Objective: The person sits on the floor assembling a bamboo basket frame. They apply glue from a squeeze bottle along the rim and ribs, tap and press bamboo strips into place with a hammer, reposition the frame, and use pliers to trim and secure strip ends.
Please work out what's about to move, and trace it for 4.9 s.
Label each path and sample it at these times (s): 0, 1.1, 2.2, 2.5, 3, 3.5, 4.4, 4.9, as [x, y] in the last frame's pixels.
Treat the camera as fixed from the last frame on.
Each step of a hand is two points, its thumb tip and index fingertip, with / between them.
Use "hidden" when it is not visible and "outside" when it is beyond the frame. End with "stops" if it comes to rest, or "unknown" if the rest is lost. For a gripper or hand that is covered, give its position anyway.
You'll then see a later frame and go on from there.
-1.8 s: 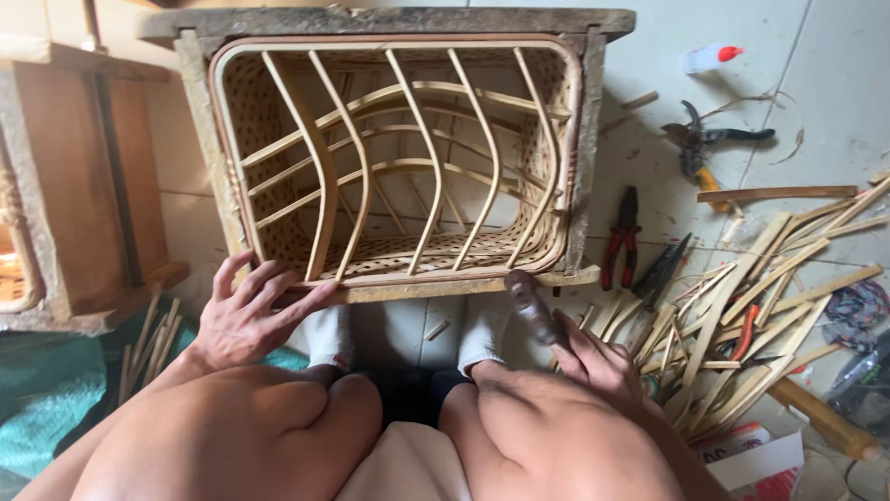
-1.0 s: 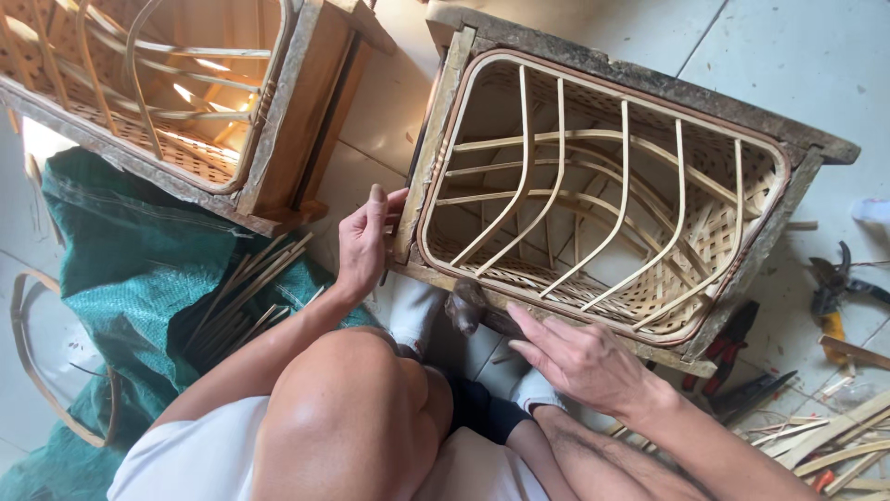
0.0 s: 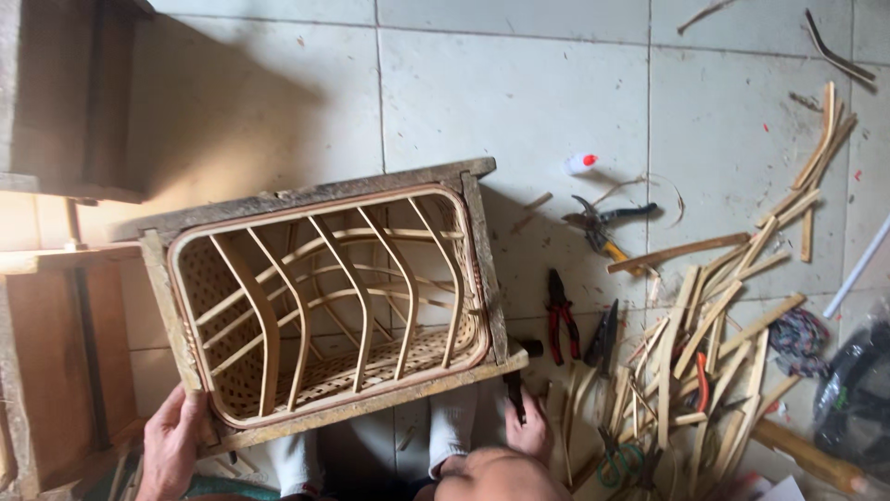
woven bamboo basket in a wooden mold frame: [331, 306] [340, 290] [316, 290] [322, 288] [319, 286] [330, 285] stops
small glue bottle with red nozzle: [580, 164] [395, 208] [309, 197] [313, 195] [329, 192] [387, 188] [444, 186] [472, 182]
dark metal hammer: [516, 383] [503, 405] stops
left hand: [200, 380]/[207, 363] [175, 278]/[163, 253] [213, 263]/[145, 222] [214, 263]/[153, 224] [213, 263]/[153, 224] [218, 267]/[154, 228] [207, 271]/[149, 224] [195, 273]/[147, 223]
right hand: [501, 387]/[516, 365] [377, 236]/[369, 190] [298, 222]/[268, 186] [300, 219]/[272, 185] [319, 217]/[292, 182] [371, 211]/[358, 177] [436, 204]/[426, 171] [465, 200]/[458, 169]

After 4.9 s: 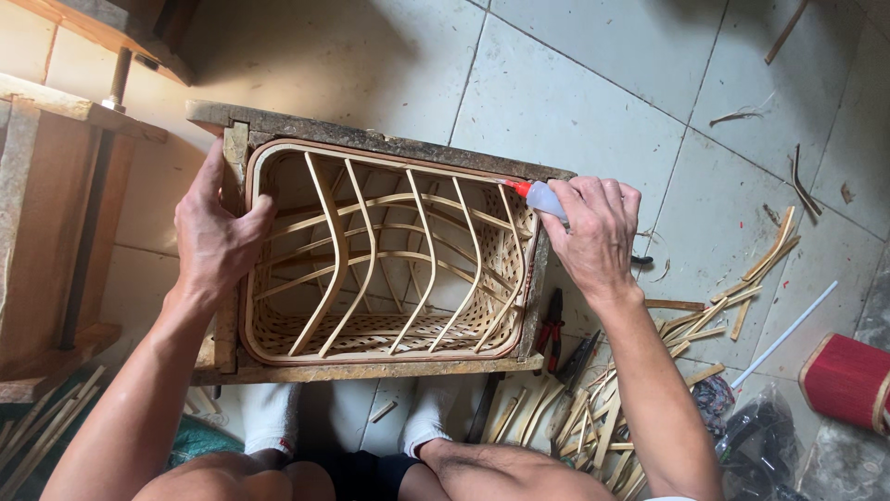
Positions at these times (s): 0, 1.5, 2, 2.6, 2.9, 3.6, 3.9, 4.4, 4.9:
woven bamboo basket in a wooden mold frame: [389, 255] [375, 265] [366, 263] [372, 262] [370, 260] [369, 252] [379, 252] [390, 262] [382, 264]
small glue bottle with red nozzle: [541, 198] [542, 280] [530, 323] [529, 351] [524, 349] [521, 392] [536, 382] [527, 373] [531, 367]
left hand: [262, 194]/[231, 126] [249, 198]/[224, 134] [233, 205]/[220, 159] [245, 198]/[226, 137] [240, 200]/[228, 138] [243, 197]/[237, 166] [251, 198]/[230, 149] [332, 398]/[351, 376] [310, 387]/[345, 365]
right hand: [541, 213]/[552, 185] [551, 273]/[534, 279] [537, 324]/[525, 329] [533, 355]/[522, 358] [530, 353]/[519, 360] [517, 404]/[516, 397] [531, 392]/[547, 368] [535, 388]/[539, 362] [526, 383]/[543, 353]

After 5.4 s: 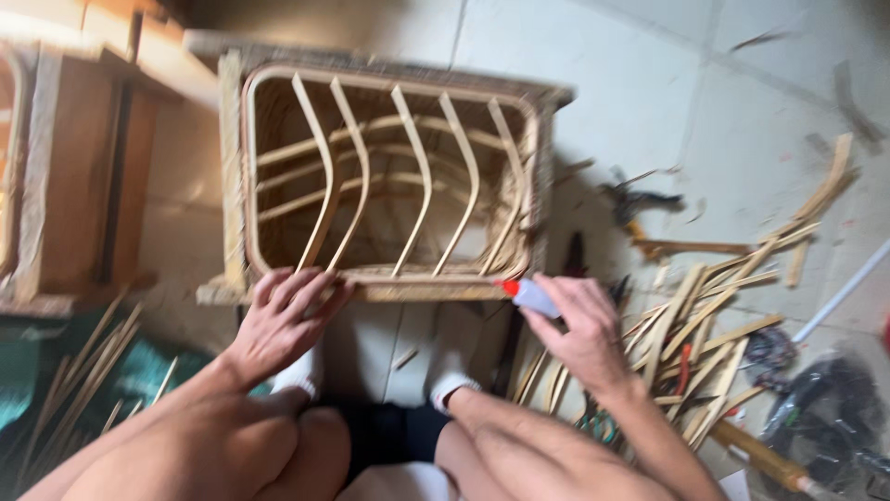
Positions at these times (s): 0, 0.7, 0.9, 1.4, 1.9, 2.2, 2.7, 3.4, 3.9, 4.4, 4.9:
woven bamboo basket in a wooden mold frame: [392, 178] [391, 173] [392, 172] [399, 167] [393, 167] [391, 166] [384, 163] [392, 156] [390, 153] stops
small glue bottle with red nozzle: [531, 295] [493, 291] [498, 292] [458, 290] [435, 286] [421, 285] [397, 280] [360, 275] [338, 273] [310, 177] [239, 168]
left hand: [319, 318]/[349, 286] [320, 305]/[349, 280] [319, 308]/[348, 282] [323, 305]/[284, 254] [315, 306]/[238, 229] [314, 306]/[231, 225] [306, 303]/[228, 224] [261, 264]/[246, 226] [259, 261]/[248, 224] [254, 253]/[253, 223] [260, 251]/[251, 219]
right hand: [528, 313]/[538, 275] [502, 307]/[496, 274] [508, 306]/[503, 272] [467, 304]/[460, 271] [443, 300]/[438, 268] [431, 300]/[421, 267] [403, 295]/[398, 264] [367, 290]/[364, 260] [343, 283]/[343, 259] [332, 178]/[304, 150] [258, 158]/[222, 145]

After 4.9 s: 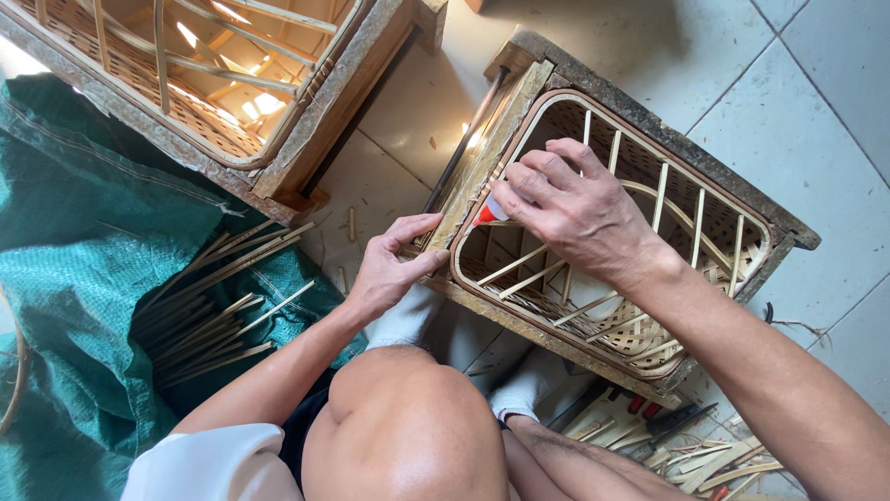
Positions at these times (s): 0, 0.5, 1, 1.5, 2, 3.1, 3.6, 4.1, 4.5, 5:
woven bamboo basket in a wooden mold frame: [605, 234] [602, 234] [602, 229] [597, 226] [598, 228] [598, 239] [594, 238] [590, 241] [582, 240] [576, 241]
small glue bottle with red nozzle: [498, 207] [531, 158] [532, 154] [545, 134] [571, 91] [648, 145] [681, 181] [726, 210] [722, 222] [750, 240]
left hand: [439, 258]/[440, 219] [441, 258]/[441, 219] [440, 260]/[442, 221] [438, 259]/[441, 221] [436, 260]/[439, 222] [433, 264]/[436, 223] [431, 267]/[432, 226] [427, 266]/[432, 226] [421, 267]/[419, 222] [415, 264]/[406, 210]
right hand: [519, 206]/[498, 181] [559, 146]/[537, 131] [561, 141]/[542, 125] [573, 120]/[552, 106] [601, 74]/[583, 63] [642, 163]/[665, 129] [666, 197]/[698, 168] [713, 224]/[746, 197] [711, 231]/[744, 210] [744, 255]/[772, 233]

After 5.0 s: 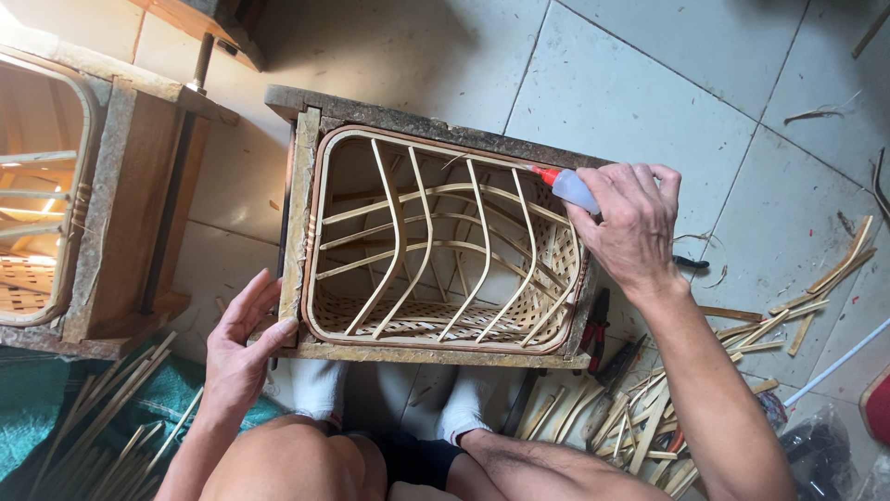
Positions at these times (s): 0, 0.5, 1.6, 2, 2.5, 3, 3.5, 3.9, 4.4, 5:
woven bamboo basket in a wooden mold frame: [442, 241] [444, 244] [450, 243] [481, 225] [483, 228] [475, 227] [474, 228] [474, 227] [475, 226] [480, 219]
small glue bottle with red nozzle: [572, 189] [608, 199] [638, 226] [628, 275] [627, 268] [614, 301] [605, 337] [603, 331] [601, 359] [588, 390]
left hand: [288, 324]/[266, 274] [282, 326]/[252, 272] [308, 323]/[285, 269] [338, 292]/[320, 242] [336, 291]/[318, 246] [327, 294]/[309, 249] [327, 294]/[311, 252] [328, 294]/[311, 251] [329, 293]/[310, 253] [318, 271]/[306, 242]
right hand: [573, 203]/[583, 177] [603, 210]/[619, 191] [628, 236]/[650, 216] [638, 275]/[620, 277] [638, 267]/[618, 273] [624, 298]/[605, 304] [612, 338]/[599, 345] [610, 330]/[600, 342] [604, 358]/[593, 363] [592, 392]/[581, 390]

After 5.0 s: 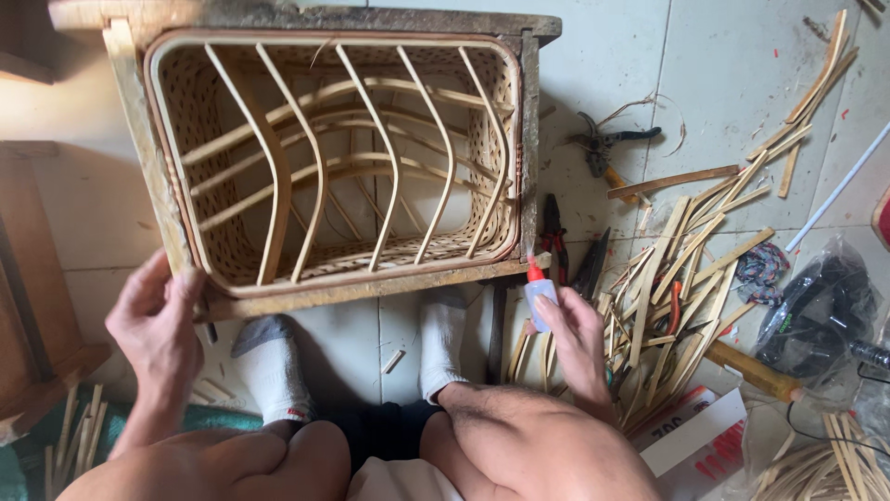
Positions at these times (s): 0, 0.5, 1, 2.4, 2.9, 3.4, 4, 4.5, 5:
woven bamboo basket in a wooden mold frame: [341, 156] [331, 105] stops
small glue bottle with red nozzle: [540, 299] [519, 279] [517, 271] [433, 264] [398, 253] [363, 247] [311, 242] [278, 233] [263, 192]
left hand: [192, 271]/[174, 245] [100, 223]/[73, 218] [306, 262]/[303, 288] [298, 246]/[295, 283] [296, 242]/[306, 267] [281, 238]/[295, 260] [237, 228]/[260, 241] [238, 225]/[266, 237] [198, 219]/[224, 235]
right hand: [542, 301]/[535, 302] [520, 293]/[528, 258] [527, 284]/[526, 251] [434, 275]/[430, 241] [401, 266]/[397, 232] [364, 260]/[360, 229] [311, 252]/[310, 226] [277, 244]/[283, 219] [266, 215]/[265, 179]

